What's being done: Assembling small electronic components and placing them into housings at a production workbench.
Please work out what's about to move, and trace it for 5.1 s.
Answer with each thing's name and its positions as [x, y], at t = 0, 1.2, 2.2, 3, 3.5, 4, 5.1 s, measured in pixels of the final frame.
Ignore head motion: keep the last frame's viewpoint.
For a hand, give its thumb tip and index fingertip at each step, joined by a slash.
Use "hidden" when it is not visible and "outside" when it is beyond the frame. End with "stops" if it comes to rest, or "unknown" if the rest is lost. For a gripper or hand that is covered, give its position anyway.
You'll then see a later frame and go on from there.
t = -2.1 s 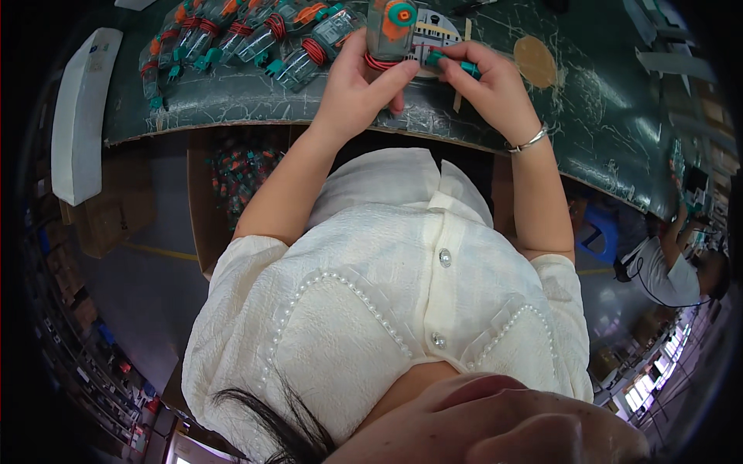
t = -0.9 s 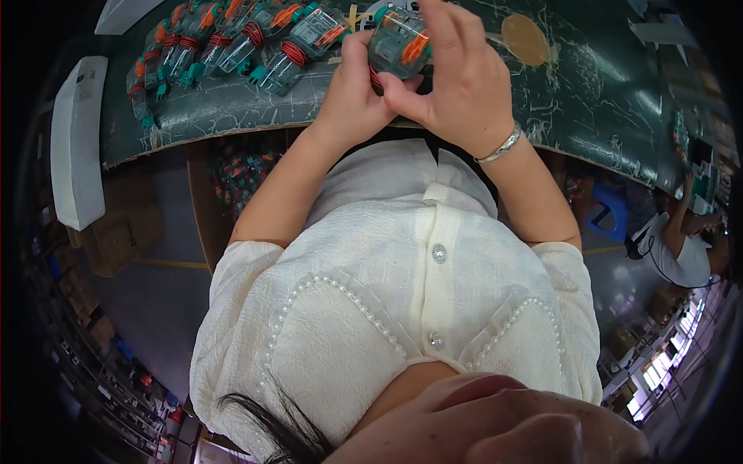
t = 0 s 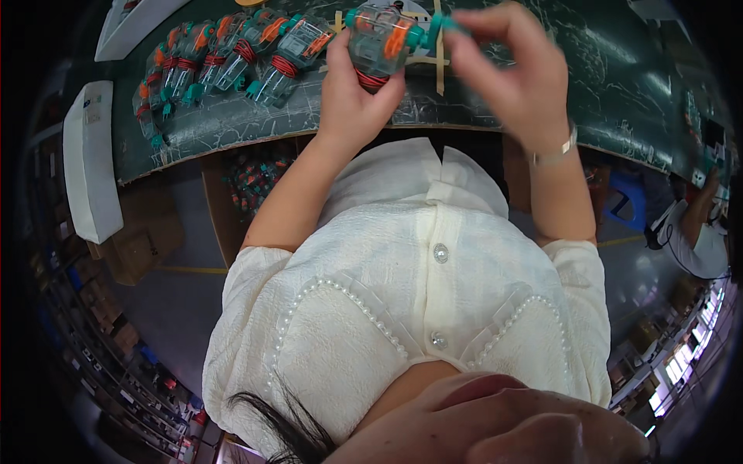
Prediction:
clear hand-crank generator with orange gears and red wire: [380, 46] [368, 38] [340, 33] [414, 61] [463, 79] [404, 58] [130, 90]
teal plastic crank handle: [438, 26] [428, 18] [277, 27] [463, 78] [501, 73] [533, 70] [515, 75]
left hand: [399, 78]/[356, 32] [395, 68]/[351, 28] [318, 50]/[395, 39] [426, 86]/[417, 54] [445, 105]/[432, 64] [425, 85]/[387, 41] [144, 90]/[130, 106]
right hand: [434, 72]/[438, 54] [443, 36]/[444, 9] [428, 79]/[425, 37] [460, 85]/[450, 54] [487, 93]/[479, 97] [509, 60]/[513, 76] [496, 65]/[502, 70]

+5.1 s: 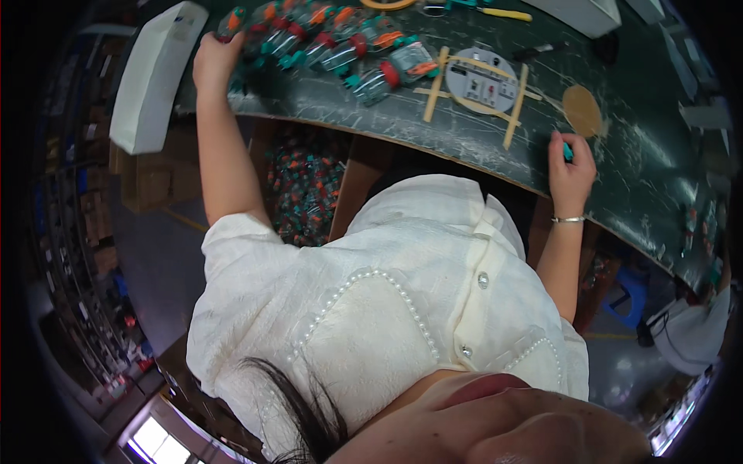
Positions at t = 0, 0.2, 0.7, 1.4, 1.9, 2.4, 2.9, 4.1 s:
clear hand-crank generator with orange gears and red wire: [229, 28] [238, 25] [237, 44] stops
teal plastic crank handle: [567, 151] [560, 150] [553, 146] [554, 144] [581, 158] [686, 212] [661, 212] [545, 209]
clear hand-crank generator with orange gears and red wire: [690, 226] [690, 226] [690, 226] [690, 226] [690, 226] [680, 209] [675, 199] [522, 125]
left hand: [241, 34]/[220, 43] [248, 34]/[226, 40] [454, 87]/[483, 74] [583, 413]/[579, 422] [574, 271]/[603, 275] [484, 159]/[504, 152] [489, 162]/[505, 154] [517, 167]/[521, 142]
right hand: [554, 138]/[557, 143] [549, 138]/[552, 142] [545, 135]/[550, 140] [543, 135]/[547, 140] [571, 143]/[575, 139] [686, 212]/[696, 217] [662, 212]/[674, 205] [521, 190]/[521, 134]

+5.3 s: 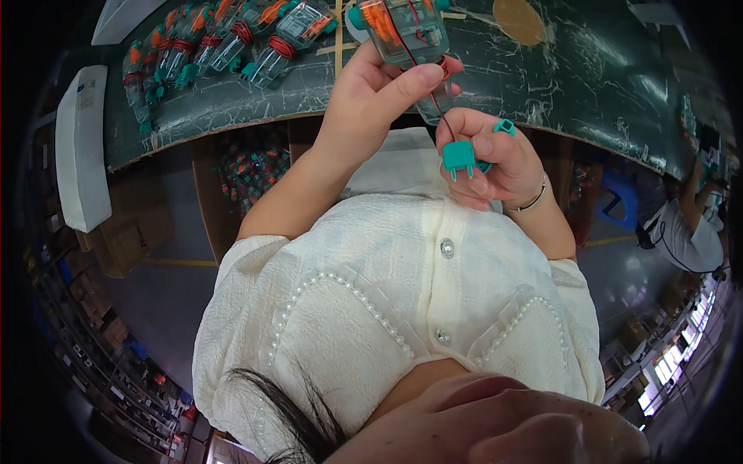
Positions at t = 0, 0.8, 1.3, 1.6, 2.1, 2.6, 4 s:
teal plastic crank handle: [499, 135] [493, 129] [479, 155] [480, 135] [445, 38] [446, 48] [430, 58]
clear hand-crank generator with orange gears and red wire: [405, 31] [384, 26] [398, 38] [370, 33] [164, 78] [176, 65] [581, 53]
left hand: [429, 73]/[432, 43] [424, 76]/[420, 33] [434, 102]/[422, 44] [419, 87]/[400, 37] [366, 47]/[350, 16] [369, 53]/[348, 17] [389, 82]/[364, 16]
right hand: [477, 140]/[421, 139] [467, 147]/[427, 150] [447, 187]/[444, 167] [434, 157]/[445, 141] [414, 41]/[420, 30] [421, 44]/[416, 28] [398, 46]/outside

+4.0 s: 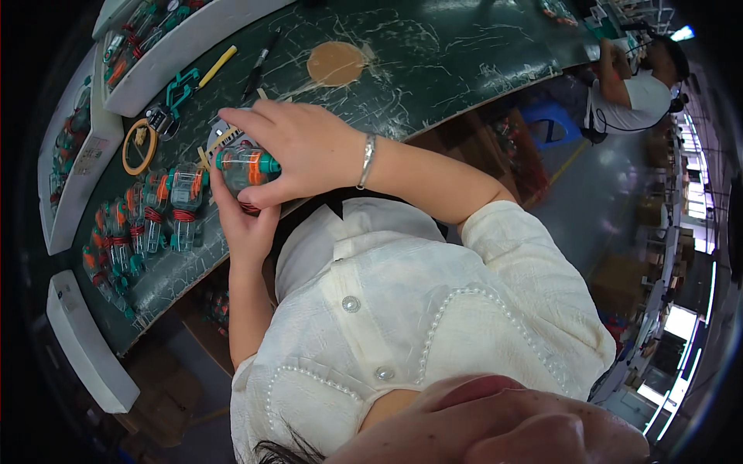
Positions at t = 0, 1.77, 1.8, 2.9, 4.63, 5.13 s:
teal plastic crank handle: [272, 166] [251, 135] [253, 136] [291, 160] stops
clear hand-crank generator with orange gears and red wire: [244, 169] [222, 168] [222, 168] [262, 174] [89, 313] [94, 290]
left hand: [270, 193]/[221, 156] [255, 177]/[193, 169] [255, 178]/[193, 169] [276, 203]/[242, 160] [105, 309]/[97, 326] [114, 283]/[98, 293]
right hand: [245, 175]/[234, 122] [266, 131]/[256, 116] [269, 139]/[259, 123] [286, 167]/[290, 161] stops

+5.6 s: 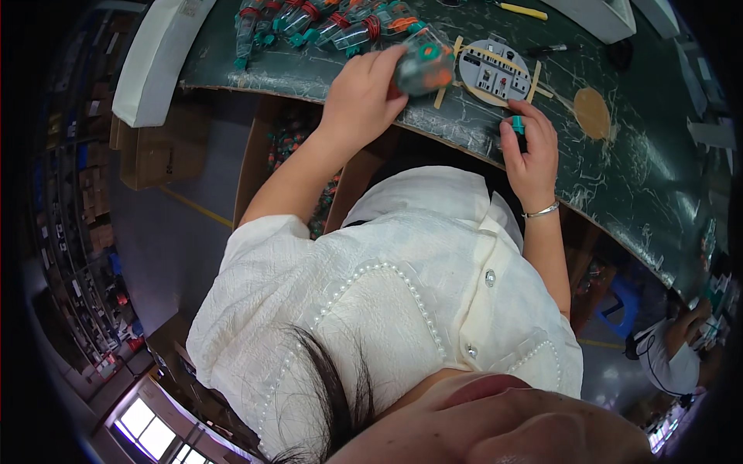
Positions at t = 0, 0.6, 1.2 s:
clear hand-crank generator with orange gears and red wire: [423, 67] [300, 146] hidden
left hand: [396, 96]/[399, 55] [311, 158]/[295, 152] [282, 76]/[268, 66]

